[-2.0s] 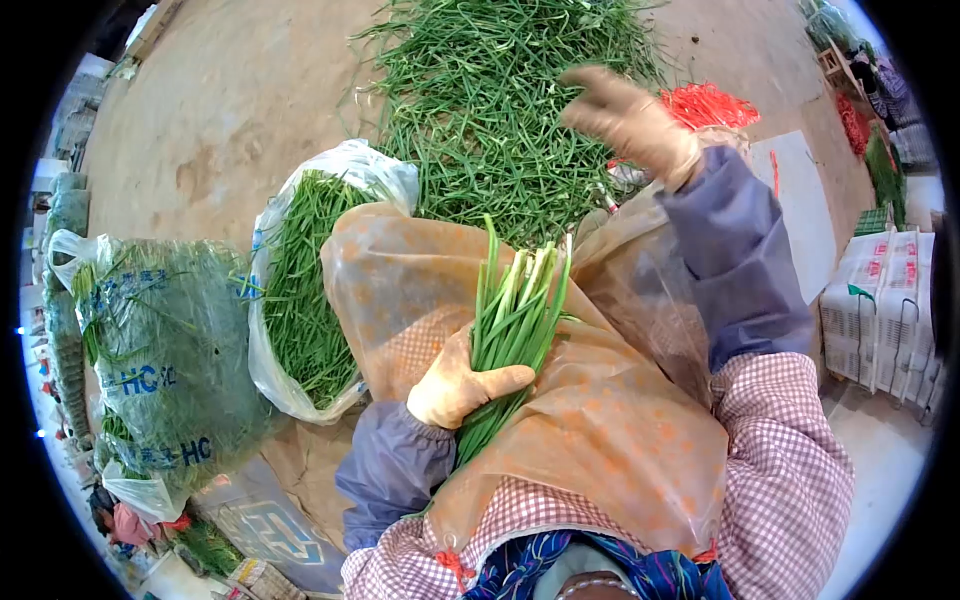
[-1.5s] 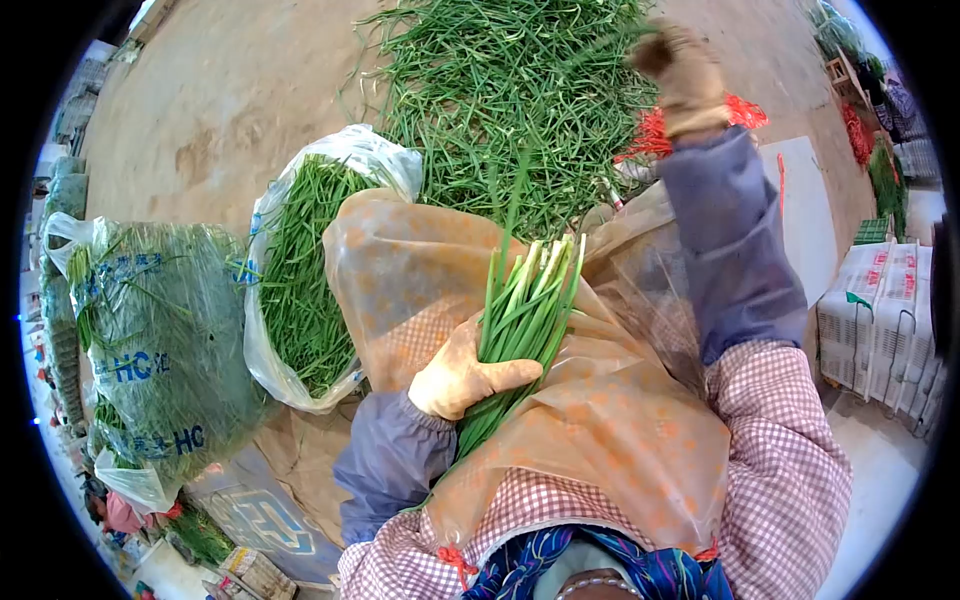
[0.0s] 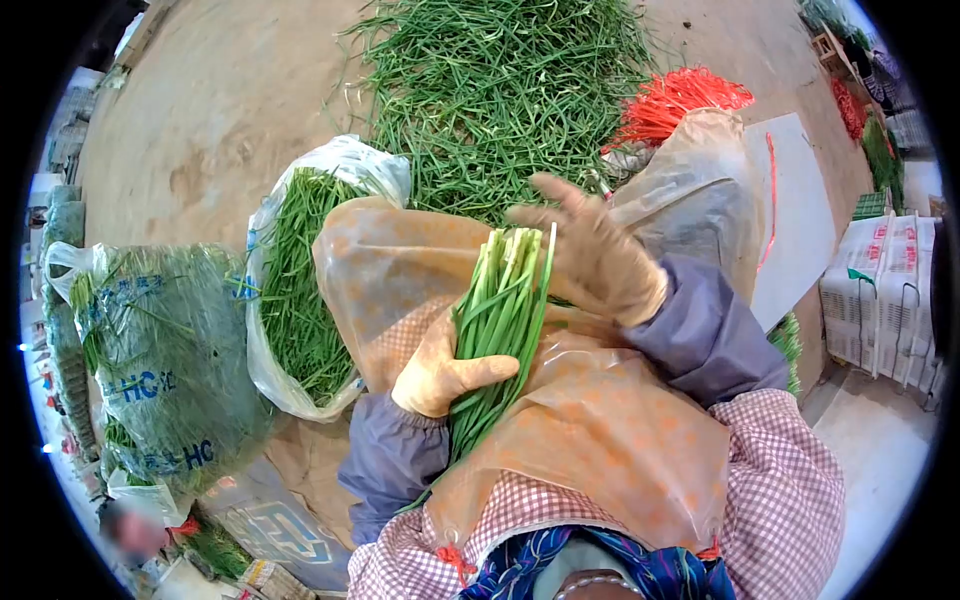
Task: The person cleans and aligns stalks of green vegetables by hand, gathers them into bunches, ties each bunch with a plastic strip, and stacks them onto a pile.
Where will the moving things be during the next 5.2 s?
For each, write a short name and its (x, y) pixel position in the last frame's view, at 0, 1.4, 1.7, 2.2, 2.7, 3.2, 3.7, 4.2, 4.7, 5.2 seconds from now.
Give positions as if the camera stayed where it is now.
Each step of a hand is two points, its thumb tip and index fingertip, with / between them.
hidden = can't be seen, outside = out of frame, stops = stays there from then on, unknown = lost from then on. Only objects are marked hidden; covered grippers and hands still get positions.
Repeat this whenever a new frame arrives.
small bunch of trimmed green chives: (497, 330) hidden (809, 221) hidden hidden hidden hidden hidden hidden hidden
large bunch of long green chives: hidden hidden hidden hidden hidden (309, 225) (308, 227) (301, 226) (283, 238) (276, 224)
left hand: (520, 366)/(519, 296) (470, 136)/(463, 114) (295, 224)/(298, 212) (291, 220)/(269, 220) (306, 200)/(292, 201) (323, 226)/(299, 203) (326, 232)/(301, 195) (320, 221)/(304, 199) (286, 242)/(272, 227) (294, 233)/(272, 217)
right hand: (589, 200)/(538, 183) (836, 119)/(837, 101) (744, 171)/(752, 138) (394, 159)/(379, 158) (331, 216)/(320, 212) (343, 209)/(329, 202) (292, 175)/(300, 172) (302, 189)/(308, 186) (288, 138)/(287, 141) (270, 219)/(280, 179)

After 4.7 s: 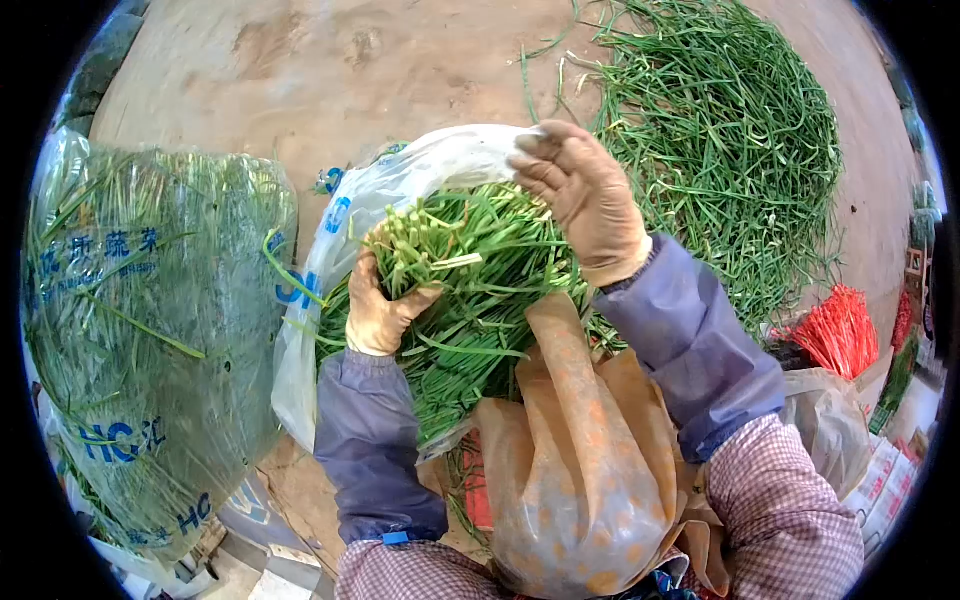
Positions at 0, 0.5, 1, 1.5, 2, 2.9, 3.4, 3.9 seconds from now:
large bunch of long green chives: (423, 270) (430, 253) (439, 316) (491, 348) (529, 381) (445, 359) (539, 401) hidden
left hand: (430, 283)/(405, 235) (451, 277)/(413, 216) (477, 358)/(437, 306) (496, 249)/(457, 203) (468, 248)/(450, 224) (499, 389)/(457, 320) (513, 318)/(512, 316) (476, 302)/(465, 268)
right hand: (574, 140)/(545, 126) (451, 272)/(471, 168) (414, 334)/(408, 277) (469, 349)/(471, 306) (572, 312)/(565, 266) (426, 373)/(404, 318) (548, 354)/(560, 287) unknown

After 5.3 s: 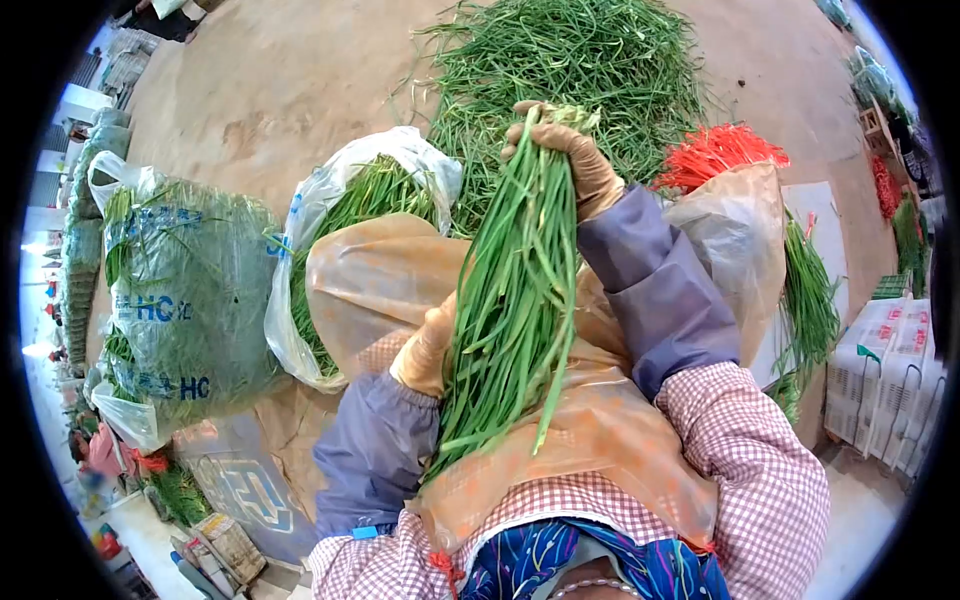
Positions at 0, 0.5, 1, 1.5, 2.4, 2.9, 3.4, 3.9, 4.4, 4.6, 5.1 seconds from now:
large bunch of long green chives: (513, 285) (497, 293) (506, 278) (453, 246) (371, 257) (362, 264) (389, 275) (401, 273) (397, 275) (396, 265) (406, 255)
left hand: (431, 316)/(503, 272) (469, 316)/(496, 288) (536, 349)/(539, 314) (470, 325)/(464, 289) (340, 372)/(338, 338) (364, 381)/(364, 346) (358, 392)/(355, 336) (361, 394)/(355, 343) (361, 392)/(356, 350) (373, 387)/(365, 340) (374, 384)/(367, 335)
right hand: (540, 131)/(519, 107) (504, 155)/(498, 156) (508, 144)/(506, 143) (543, 129)/(517, 140) (579, 109)/(554, 81) (398, 278)/(413, 226) (525, 108)/(532, 98) (539, 118)/(533, 116) (535, 118)/(529, 121) (459, 211)/(458, 170) (494, 138)/(492, 147)

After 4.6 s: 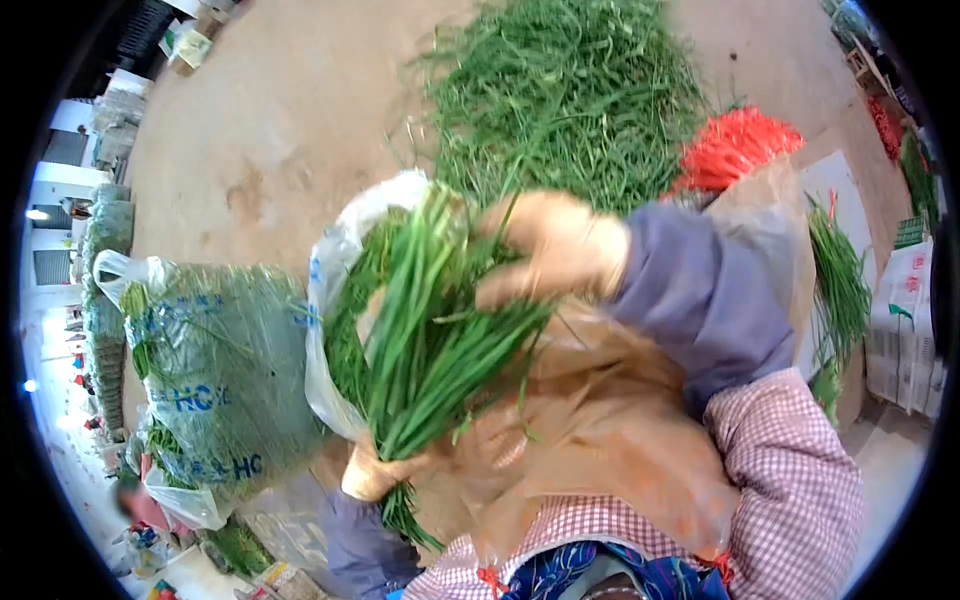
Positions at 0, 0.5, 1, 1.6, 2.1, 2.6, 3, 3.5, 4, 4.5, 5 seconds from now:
large bunch of long green chives: (432, 337) (440, 328) (422, 348) (416, 349) (402, 353) (418, 350) (418, 342) (417, 342) (422, 338) (424, 333) (421, 330)
left hand: (430, 461)/(414, 416) (432, 460)/(415, 412) (425, 468)/(437, 434) (423, 464)/(441, 439) (422, 456)/(435, 439) (422, 464)/(438, 454) (422, 464)/(438, 452) (417, 466)/(434, 459) (424, 460)/(438, 454) (420, 461)/(439, 446) (414, 464)/(436, 438)
right hand: (491, 294)/(480, 244) (510, 191)/(508, 196) (630, 87)/(595, 85) (616, 107)/(606, 104) (499, 289)/(491, 281) (597, 153)/(584, 151) (542, 238)/(513, 235) (499, 275)/(468, 278) (540, 308)/(542, 255) (535, 300)/(525, 301) (594, 210)/(572, 189)

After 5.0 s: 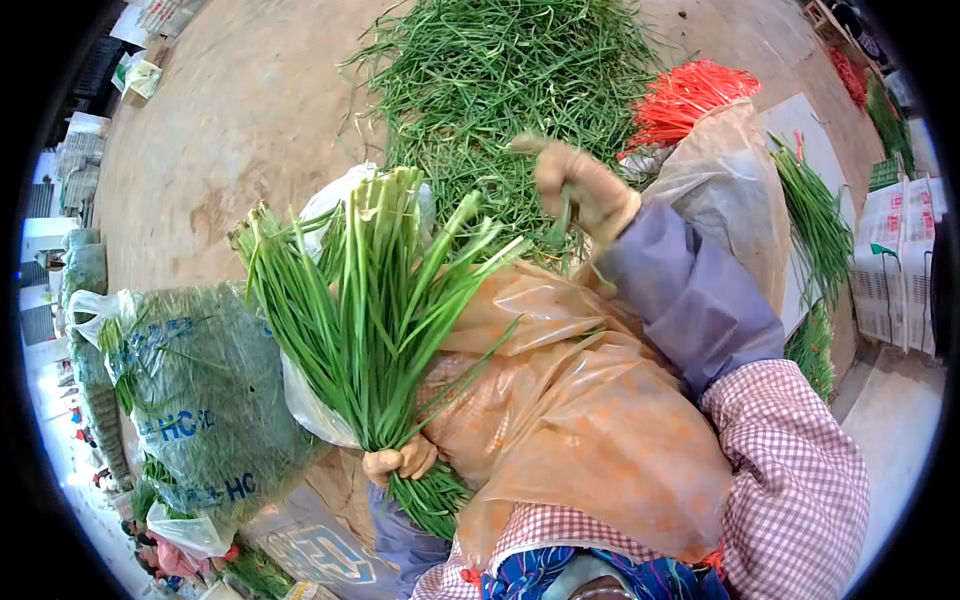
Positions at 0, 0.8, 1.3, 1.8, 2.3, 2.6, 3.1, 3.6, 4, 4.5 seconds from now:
large bunch of long green chives: (375, 318) (377, 330) (374, 329) (377, 323) (384, 321) (396, 320) (404, 318) (402, 317) (403, 328) (414, 351)
left hand: (388, 460)/(406, 429) (401, 457)/(418, 423) (410, 451)/(421, 438) (416, 448)/(420, 426) (422, 448)/(418, 418) (424, 453)/(421, 425) (421, 455)/(415, 410) (422, 451)/(402, 400) (425, 448)/(400, 401) (429, 446)/(401, 390)
right hand: (536, 168)/(513, 151) (498, 119)/(498, 97) (428, 227)/(420, 176) (440, 204)/(448, 223) (431, 255)/(417, 230) (484, 88)/(475, 112) (365, 207)/(350, 146) (458, 91)/(466, 77) (414, 210)/(412, 203) (420, 346)/(375, 346)

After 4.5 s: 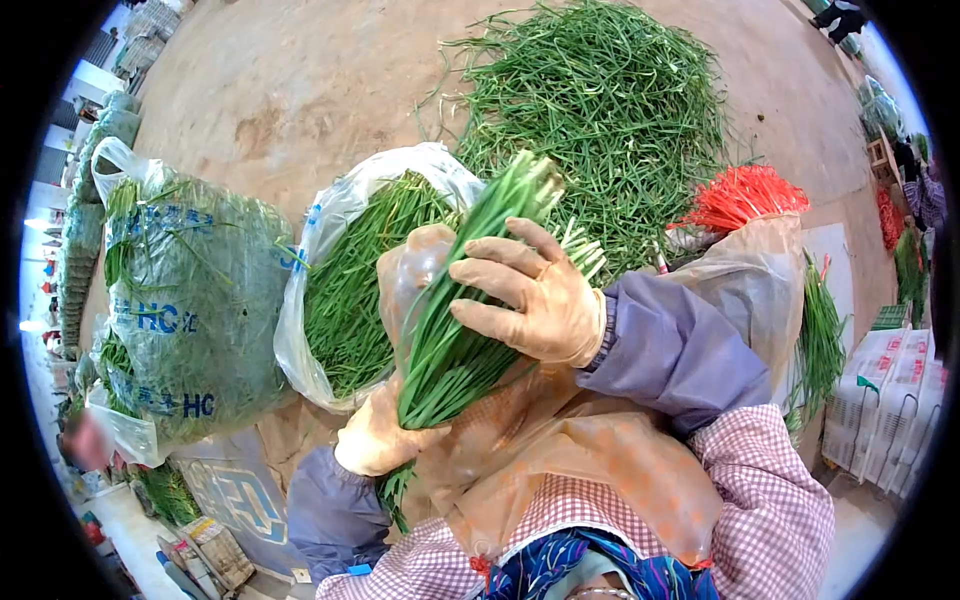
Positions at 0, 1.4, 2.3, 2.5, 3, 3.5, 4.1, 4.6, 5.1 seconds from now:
large bunch of long green chives: (468, 330) (534, 353) (537, 376) (541, 379) (544, 377) (547, 377) (547, 374) (459, 339) (471, 340)
left hand: (451, 425)/(438, 363) (449, 442)/(474, 371) (446, 434)/(500, 389) (445, 433)/(499, 388) (449, 434)/(500, 394) (449, 432)/(499, 394) (454, 434)/(495, 389) (445, 462)/(445, 442) (458, 462)/(461, 450)
right hand: (492, 324)/(461, 308) (580, 311)/(583, 300) (591, 260)/(587, 258) (643, 203)/(645, 186) (586, 254)/(580, 265) (590, 306)/(593, 292) (596, 233)/(602, 219) (691, 150)/(677, 154) (645, 265)/(630, 269)

